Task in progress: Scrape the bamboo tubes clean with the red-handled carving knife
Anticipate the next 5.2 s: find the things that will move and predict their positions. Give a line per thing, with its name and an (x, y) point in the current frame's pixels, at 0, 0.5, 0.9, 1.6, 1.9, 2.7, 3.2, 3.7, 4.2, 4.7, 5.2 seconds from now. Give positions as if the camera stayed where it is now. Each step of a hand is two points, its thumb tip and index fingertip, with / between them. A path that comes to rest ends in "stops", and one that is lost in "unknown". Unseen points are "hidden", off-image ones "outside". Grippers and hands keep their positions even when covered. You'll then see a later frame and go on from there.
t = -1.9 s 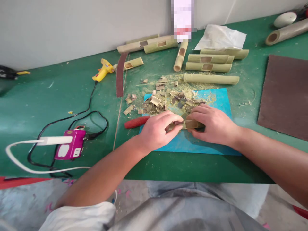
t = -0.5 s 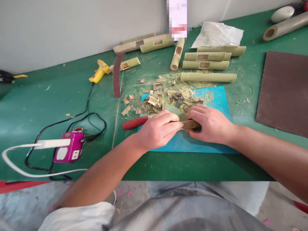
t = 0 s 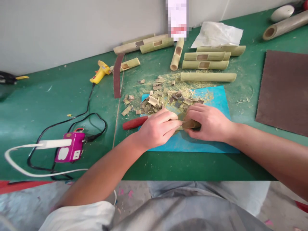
green bamboo tube with a cut slot: (185, 124) (184, 125) (185, 126) (184, 125) (184, 125) (184, 125) (184, 125) (184, 124) (184, 125) (183, 122) (187, 117)
small folded piece of brown sandpaper: hidden hidden hidden hidden hidden hidden hidden hidden hidden (171, 119) (163, 116)
left hand: (177, 126)/(182, 126) (176, 126)/(182, 125) (178, 130)/(182, 129) (176, 128)/(181, 126) (176, 129)/(182, 128) (175, 127)/(181, 126) (175, 127)/(180, 126) (176, 127)/(181, 127) (175, 125)/(177, 125) (170, 117)/(170, 119) (172, 113)/(176, 109)
right hand: (188, 128)/(189, 126) (188, 128)/(189, 126) (188, 128)/(189, 126) (188, 128)/(189, 126) (188, 128)/(188, 126) (188, 128)/(188, 126) (188, 128)/(189, 126) (188, 127)/(189, 126) (188, 128)/(188, 126) (188, 126)/(188, 124) (189, 121)/(194, 120)

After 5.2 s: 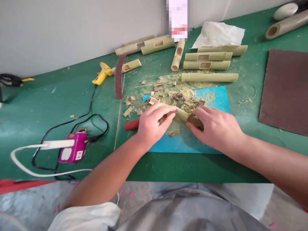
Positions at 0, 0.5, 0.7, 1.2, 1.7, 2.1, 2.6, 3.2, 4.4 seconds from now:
right hand: (190, 122)/(195, 121) (192, 132)/(195, 123) (194, 128)/(193, 124) (194, 125)/(200, 123) (191, 127)/(196, 126) (190, 128)/(199, 127) stops

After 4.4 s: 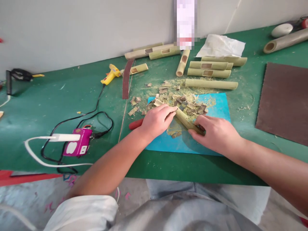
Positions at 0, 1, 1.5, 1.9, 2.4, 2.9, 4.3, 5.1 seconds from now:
left hand: (175, 113)/(177, 109) (174, 113)/(177, 109) (174, 113)/(177, 109) (174, 113)/(177, 109) (174, 113)/(177, 109) (176, 114)/(179, 110) (180, 119)/(182, 116) (179, 120)/(183, 116)

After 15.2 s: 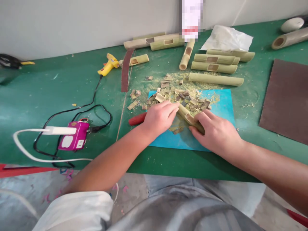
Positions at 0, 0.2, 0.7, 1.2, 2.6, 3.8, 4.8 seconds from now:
left hand: (181, 113)/(183, 110) (180, 112)/(182, 110) (178, 108)/(180, 106) (183, 116)/(185, 113) (177, 109)/(180, 106) (182, 114)/(185, 110) (182, 114)/(185, 111)
right hand: (193, 127)/(197, 125) (193, 127)/(197, 125) (195, 126)/(198, 125) (194, 128)/(197, 127) (197, 126)/(207, 126) (197, 125)/(201, 124) (196, 127)/(200, 125)

